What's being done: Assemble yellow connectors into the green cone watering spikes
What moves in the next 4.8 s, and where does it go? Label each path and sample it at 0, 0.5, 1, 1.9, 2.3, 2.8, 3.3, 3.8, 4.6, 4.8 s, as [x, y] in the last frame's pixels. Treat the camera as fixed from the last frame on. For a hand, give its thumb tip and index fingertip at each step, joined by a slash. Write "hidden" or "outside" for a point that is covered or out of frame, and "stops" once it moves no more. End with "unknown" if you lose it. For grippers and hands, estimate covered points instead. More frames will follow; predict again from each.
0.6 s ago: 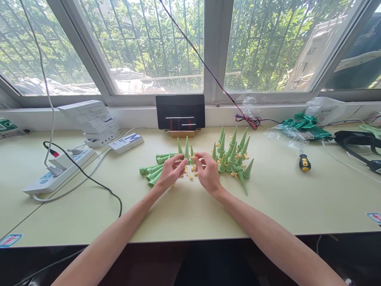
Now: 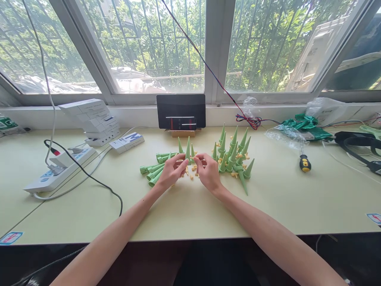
right hand: [195, 157]/[195, 160] [195, 156]/[195, 164] [195, 156]/[198, 167] [198, 154]/[199, 169] [199, 154]/[199, 169] [197, 154]/[200, 170] [197, 155]/[198, 172] [194, 156]/[193, 166] stops

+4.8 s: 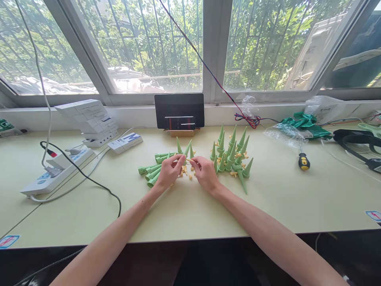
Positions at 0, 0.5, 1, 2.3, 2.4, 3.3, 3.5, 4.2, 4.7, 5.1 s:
left hand: [186, 157]/[188, 160] [188, 158]/[189, 158] [189, 160]/[191, 156] [189, 163]/[193, 159] [189, 163]/[193, 159] [190, 162]/[189, 156] [191, 165]/[189, 156] stops
right hand: [191, 160]/[190, 165] [192, 160]/[191, 167] [193, 158]/[194, 167] [194, 158]/[195, 168] [195, 158]/[195, 168] [191, 158]/[193, 161] [192, 158]/[192, 160] [191, 159]/[193, 161] [192, 158]/[195, 163] [194, 156]/[198, 167]

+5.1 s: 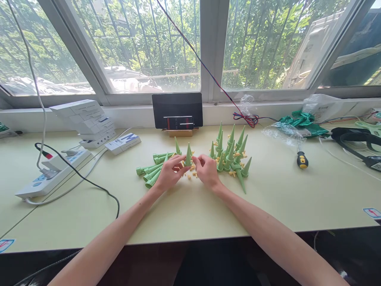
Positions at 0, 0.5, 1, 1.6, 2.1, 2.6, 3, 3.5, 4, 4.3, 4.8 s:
right hand: [192, 156]/[197, 167] [193, 155]/[198, 167] [190, 159]/[192, 161] [190, 160]/[194, 164] [190, 162]/[193, 166] [191, 163]/[193, 169] [191, 164]/[192, 171] [190, 163]/[190, 168] stops

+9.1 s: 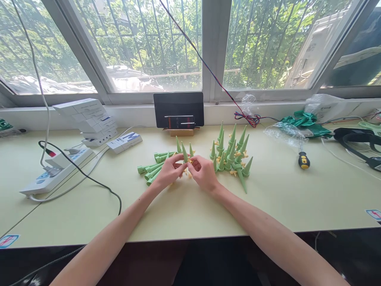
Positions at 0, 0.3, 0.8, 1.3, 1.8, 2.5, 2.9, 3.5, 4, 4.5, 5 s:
green cone watering spike: [185, 154] [185, 154] [186, 155] [186, 156] [187, 156] [187, 155] [187, 156] [187, 156] [187, 155] [184, 153] [177, 147]
left hand: [191, 165]/[192, 157] [191, 165]/[195, 158] [190, 165]/[194, 158] [190, 166]/[195, 159] [190, 166]/[194, 161] [190, 165]/[194, 162] [190, 167]/[195, 162] [191, 166]/[194, 161] [191, 166]/[194, 161] [190, 164]/[192, 159] [185, 157]/[183, 154]
right hand: [188, 164]/[189, 164] [189, 163]/[190, 166] [190, 164]/[190, 170] [190, 164]/[191, 171] [191, 164]/[191, 171] [191, 163]/[191, 170] [191, 164]/[192, 172] [191, 164]/[192, 171] [191, 163]/[193, 171] [187, 162]/[189, 164] [195, 168]/[191, 165]

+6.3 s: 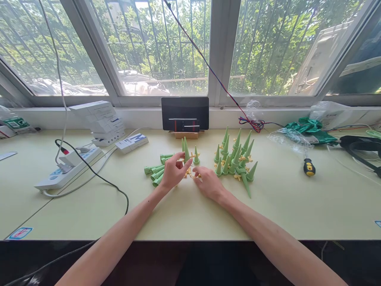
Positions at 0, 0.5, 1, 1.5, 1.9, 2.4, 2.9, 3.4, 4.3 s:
small yellow connector: hidden hidden hidden [195, 165] [199, 163] [201, 160] [201, 159] [200, 160] [198, 162]
right hand: [197, 178]/[191, 174] [196, 178]/[192, 174] [195, 177]/[192, 175] [197, 168]/[193, 171] [201, 163]/[197, 168] [204, 161]/[199, 162] [203, 161]/[199, 161] [201, 160]/[199, 162] [199, 162]/[199, 163]

